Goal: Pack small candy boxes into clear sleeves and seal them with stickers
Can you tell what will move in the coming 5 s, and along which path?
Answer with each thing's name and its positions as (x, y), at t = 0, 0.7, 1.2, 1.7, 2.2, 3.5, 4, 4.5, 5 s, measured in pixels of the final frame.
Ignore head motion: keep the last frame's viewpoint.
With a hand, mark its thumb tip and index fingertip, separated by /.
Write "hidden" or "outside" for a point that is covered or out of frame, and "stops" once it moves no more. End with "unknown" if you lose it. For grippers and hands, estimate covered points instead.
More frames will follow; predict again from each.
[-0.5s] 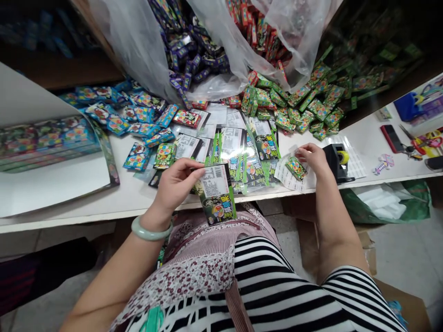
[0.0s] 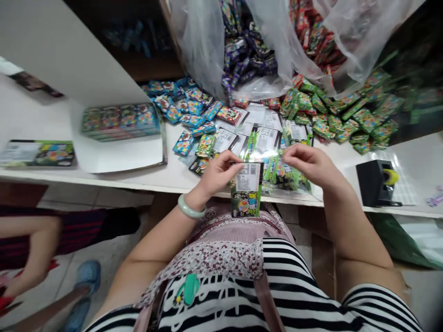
green and black printed sleeve: (247, 189) (242, 188) (209, 182) (166, 172) (214, 162) (217, 161) (208, 159) (218, 181) (218, 186)
small green candy box: (206, 145) (206, 145) (206, 145) (206, 147) (269, 141) (266, 141) (268, 138) (263, 208) (266, 185)
clear sealing sticker: (278, 155) (240, 160) hidden hidden hidden hidden hidden hidden hidden
left hand: (244, 166)/(240, 164) (242, 165)/(236, 165) (184, 160)/(186, 150) (120, 174)/(116, 176) (189, 163)/(178, 157) (223, 178)/(220, 148) (219, 177)/(210, 142) (223, 198)/(219, 159) (224, 204)/(222, 164)
right hand: (283, 158)/(287, 161) (237, 159)/(246, 160) (232, 152)/(232, 152) (208, 159)/(206, 146) (271, 122)/(274, 138) (272, 150)/(273, 138) (258, 151)/(257, 126) (264, 221)/(239, 196) (262, 199)/(246, 176)

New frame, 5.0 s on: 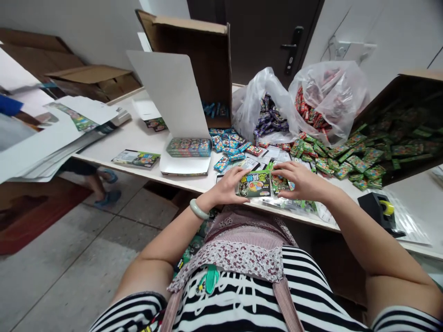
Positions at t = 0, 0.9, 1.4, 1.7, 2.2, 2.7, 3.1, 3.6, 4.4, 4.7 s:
green and black printed sleeve: (247, 184) (242, 172) (235, 169) (236, 171) (232, 175) (230, 171) (231, 172) (238, 178) (234, 168) (230, 166)
small red candy box: (257, 151) (257, 151) (257, 151) (257, 151) (253, 151) (262, 163) (262, 168) (262, 175) hidden hidden
left hand: (248, 200)/(252, 169) (247, 185)/(243, 161) (241, 182)/(236, 160) (242, 185)/(237, 160) (238, 187)/(234, 161) (235, 184)/(229, 160) (237, 184)/(233, 161) (240, 191)/(242, 167) (239, 182)/(236, 157) (235, 181)/(231, 156)
right hand: (277, 193)/(268, 176) (259, 173)/(259, 166) (251, 164)/(248, 161) (247, 170)/(245, 169) (252, 152)/(257, 151) (265, 163)/(269, 161) (264, 173)/(260, 161) (270, 179)/(253, 172) (259, 140)/(258, 136) (258, 136)/(259, 132)

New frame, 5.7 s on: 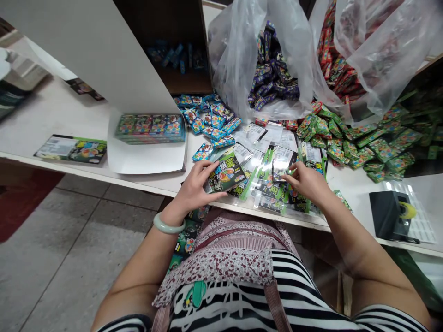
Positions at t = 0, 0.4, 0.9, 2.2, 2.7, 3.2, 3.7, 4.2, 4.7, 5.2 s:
green and black printed sleeve: (219, 176) (224, 180) (230, 187) (198, 179) (224, 181) (235, 183) (250, 197) (251, 208) stops
small purple candy box: (282, 172) (277, 165) (262, 185) hidden hidden hidden hidden hidden hidden hidden
small blue candy box: (232, 125) (232, 125) (232, 125) (236, 138) (260, 162) (258, 171) hidden hidden hidden hidden
left hand: (226, 193)/(221, 161) (230, 198)/(228, 164) (235, 207)/(237, 172) (210, 197)/(196, 163) (232, 201)/(227, 166) (240, 201)/(234, 168) (246, 186)/(243, 163) (245, 201)/(240, 174) (246, 202)/(243, 181) (240, 181)/(240, 184)
right hand: (284, 175)/(290, 168) (277, 181)/(274, 157) (269, 195)/(254, 177) (238, 141)/(242, 134) (261, 169)/(263, 145) (258, 178)/(249, 157) (266, 180)/(259, 166) (263, 188)/(263, 173) (264, 188)/(261, 178) (264, 183)/(265, 187)

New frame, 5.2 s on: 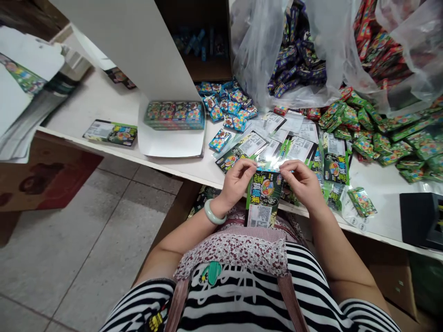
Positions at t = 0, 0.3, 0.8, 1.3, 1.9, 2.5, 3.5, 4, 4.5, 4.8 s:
green and black printed sleeve: (264, 197) (264, 198) (264, 198) (257, 193) (256, 192) (271, 197) (267, 196) (170, 112) (164, 109) (164, 104)
clear sealing sticker: hidden hidden hidden hidden (355, 175) (302, 164) hidden hidden hidden hidden
plastic bag of purple candy boxes: (287, 53) (287, 53) (287, 53) (287, 53) (287, 53) (287, 53) (287, 53) (287, 53) (287, 53) (284, 36)
left hand: (256, 167)/(255, 170) (262, 171)/(260, 169) (262, 169)/(257, 175) (256, 169)/(256, 167) (259, 167)/(258, 162) (274, 173)/(271, 169) (259, 193)/(264, 182) (168, 114)/(174, 102) (196, 112)/(194, 97) (271, 104)/(278, 92)
right hand: (280, 171)/(281, 175) (277, 175)/(280, 174) (276, 172)/(280, 176) (312, 174)/(305, 166) (356, 172)/(356, 173) (307, 168)/(309, 172) (267, 170)/(270, 167) (254, 167)/(258, 167) (257, 108)/(260, 112) (291, 8)/(288, 4)

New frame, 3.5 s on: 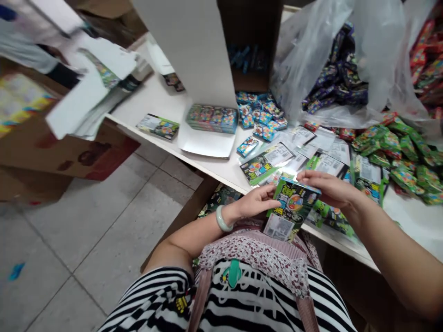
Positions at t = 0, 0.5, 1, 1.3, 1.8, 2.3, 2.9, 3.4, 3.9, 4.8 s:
green and black printed sleeve: (290, 209) (209, 114) (206, 112) (206, 108) stops
plastic bag of purple candy boxes: (325, 66) (325, 66) (325, 66) (329, 56) (322, 62) (323, 49) (325, 54) (326, 58) (340, 34) (321, 64)
left hand: (284, 204)/(288, 194) (208, 116)/(215, 107) (233, 118)/(234, 104) (307, 119)/(316, 108) (292, 85)/(286, 85) (300, 78)/(306, 80) (309, 94)/(318, 81) (303, 98)/(304, 96) (325, 39)/(331, 43) (290, 109)/(288, 113)
right hand: (296, 183)/(297, 181) (281, 177)/(282, 178) (293, 121)/(294, 125) (343, 32)/(341, 28) (321, 115)/(319, 101) (346, 70)/(338, 69) (349, 81)/(339, 75) (349, 75)/(341, 69) (322, 88)/(316, 83) unknown

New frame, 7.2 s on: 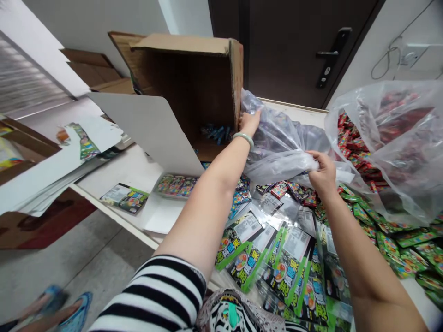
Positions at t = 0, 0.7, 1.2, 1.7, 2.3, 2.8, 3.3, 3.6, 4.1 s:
plastic bag of purple candy boxes: (280, 143) (288, 119) (270, 135) (273, 134) (275, 138) stops
plastic bag of red candy boxes: (388, 146) (388, 146) (388, 146) (388, 146) (388, 146) (388, 146) (386, 138) (380, 135) (361, 152)
heap of purple candy boxes: hidden (280, 195) (280, 195) (280, 195) (285, 203) (280, 191) (292, 186) stops
right hand: (309, 168)/(302, 153) (333, 128)/(330, 114) (285, 122)/(285, 117) (293, 145)/(294, 132) (306, 236)/(302, 207) (289, 178)/(282, 170) (343, 149)/(345, 134) (389, 132)/(385, 125) (431, 94)/(421, 105)

